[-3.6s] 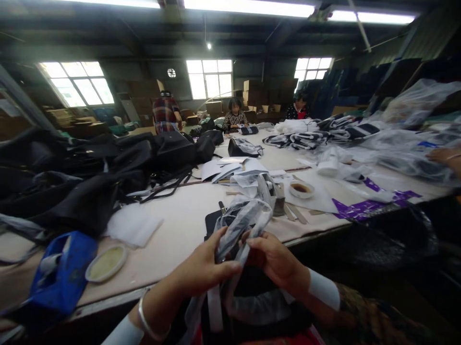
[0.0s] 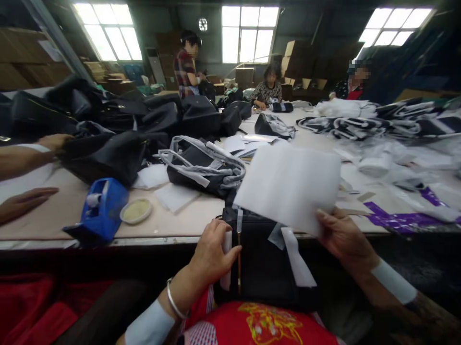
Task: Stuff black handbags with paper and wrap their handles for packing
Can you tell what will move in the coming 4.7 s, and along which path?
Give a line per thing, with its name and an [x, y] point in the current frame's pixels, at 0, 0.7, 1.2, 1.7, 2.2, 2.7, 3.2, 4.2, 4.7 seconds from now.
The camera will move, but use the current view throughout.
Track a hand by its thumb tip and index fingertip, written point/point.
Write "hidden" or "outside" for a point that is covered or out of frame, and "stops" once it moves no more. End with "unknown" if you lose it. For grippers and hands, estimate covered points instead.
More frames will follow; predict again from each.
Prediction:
black handbag: [264, 259] [276, 259] [273, 267] stops
plastic-wrapped bag strap: hidden [264, 174] [264, 174] [264, 174] [264, 174] [264, 174] [243, 187] [236, 198] [265, 175]
white foam sheet: [290, 187] [253, 221] [276, 232] [268, 237] [261, 244] [264, 244] [260, 246] [272, 269] [272, 269]
white foam sleeve: [227, 259] [224, 257] [236, 257] [237, 258] [229, 263] stops
left hand: [237, 247]/[234, 232] [213, 227]/[214, 226] [229, 238]/[230, 233] [228, 250]/[232, 232] [227, 263]/[222, 267] [220, 226]/[219, 231] [233, 216]/[233, 221] [244, 171]/[243, 179] [253, 212]/[260, 206]
right hand: [314, 209]/[312, 201] [297, 231]/[297, 229] [304, 259]/[298, 260] [289, 255]/[295, 260] [293, 262]/[305, 276] [283, 207]/[284, 214] [239, 196]/[241, 187] [241, 217]/[243, 220] [271, 155]/[264, 157]

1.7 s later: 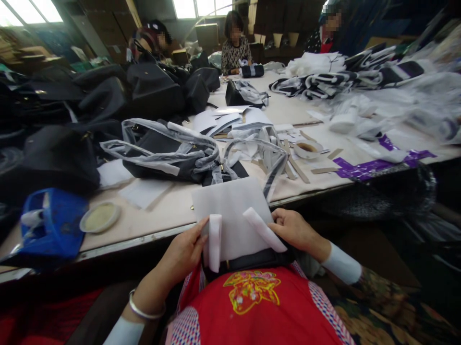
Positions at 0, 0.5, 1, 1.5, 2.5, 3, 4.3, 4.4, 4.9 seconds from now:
plastic-wrapped bag strap: [230, 153] [230, 153] [230, 153] [216, 169] [206, 182] [230, 151] [94, 138] [126, 139] [204, 177]
white foam sheet: [234, 218] [233, 225] [214, 236] [200, 244] [211, 272] stops
white foam sleeve: [215, 242] [205, 252] stops
left hand: [205, 236]/[209, 217] [208, 248]/[204, 253] [191, 215]/[193, 220] [203, 202]/[205, 207] [208, 150]/[208, 160] [222, 194]/[231, 185] unknown
right hand: [266, 225]/[273, 228] [272, 230]/[283, 239] [255, 182]/[257, 188] [212, 179]/[214, 168] [211, 202]/[215, 204] [230, 126]/[223, 129] [216, 117]/[220, 128] [218, 123]/[218, 129] [223, 155]/[210, 178]

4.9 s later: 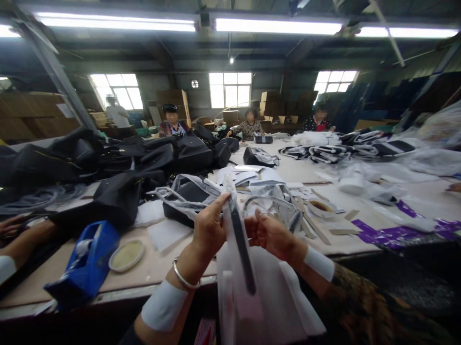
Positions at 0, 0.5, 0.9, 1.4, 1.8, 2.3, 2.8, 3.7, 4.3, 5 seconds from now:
plastic-wrapped bag strap: [234, 225] [237, 224] [237, 224] [233, 221] [229, 218] [241, 214] [223, 218] [241, 223] [237, 224] [240, 229]
left hand: [226, 213]/[230, 195] [245, 216]/[249, 221] [245, 218]/[252, 224] [239, 217]/[246, 221] [230, 196]/[234, 204] [247, 223]/[250, 227] [238, 239]/[240, 241] [244, 258]/[243, 271] [248, 267]/[247, 277] [250, 270]/[252, 274]
right hand: [252, 208]/[239, 226] [242, 235]/[237, 250] [241, 231]/[239, 249] [239, 230]/[241, 253] [239, 293]/[245, 310] [245, 276]/[250, 290] [255, 243]/[248, 267] [249, 256]/[248, 265] [243, 262]/[249, 272] [242, 260]/[249, 268]

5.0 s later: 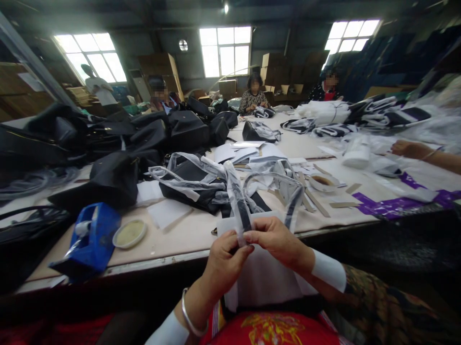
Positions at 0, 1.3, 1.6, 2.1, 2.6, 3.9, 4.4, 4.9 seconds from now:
plastic-wrapped bag strap: [239, 206] [246, 218] [242, 219] [245, 223] [241, 218] [243, 223] [244, 234] [243, 237]
white foam sleeve: [231, 293] [231, 293] [231, 293] [231, 293] [231, 293] [231, 293] [234, 266] [235, 284]
left hand: [250, 245]/[252, 248] [250, 246]/[254, 251] [250, 251]/[250, 251] [247, 245]/[250, 250] [245, 231]/[241, 242] [246, 234]/[244, 243] [236, 266]/[228, 265] [237, 295]/[240, 288]
right hand: [243, 236]/[249, 243] [252, 241]/[248, 247] [243, 239]/[248, 244] [252, 235]/[255, 247] [247, 244]/[246, 250] [245, 221]/[252, 231] [245, 227]/[253, 235] [244, 230]/[252, 237]

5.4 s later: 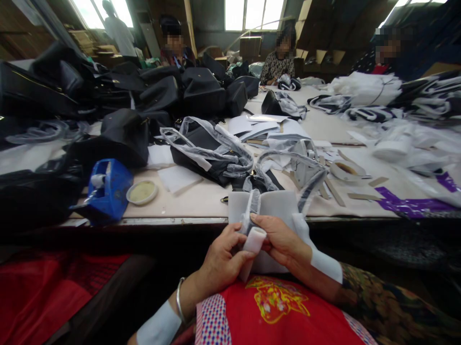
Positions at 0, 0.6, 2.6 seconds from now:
plastic-wrapped bag strap: [251, 213] [250, 211] [252, 222]
left hand: [249, 254]/[252, 249] [246, 244]/[239, 235] [253, 268]/[249, 256]
right hand: [249, 215]/[253, 224] [256, 229]/[254, 241] [256, 247]/[257, 249]

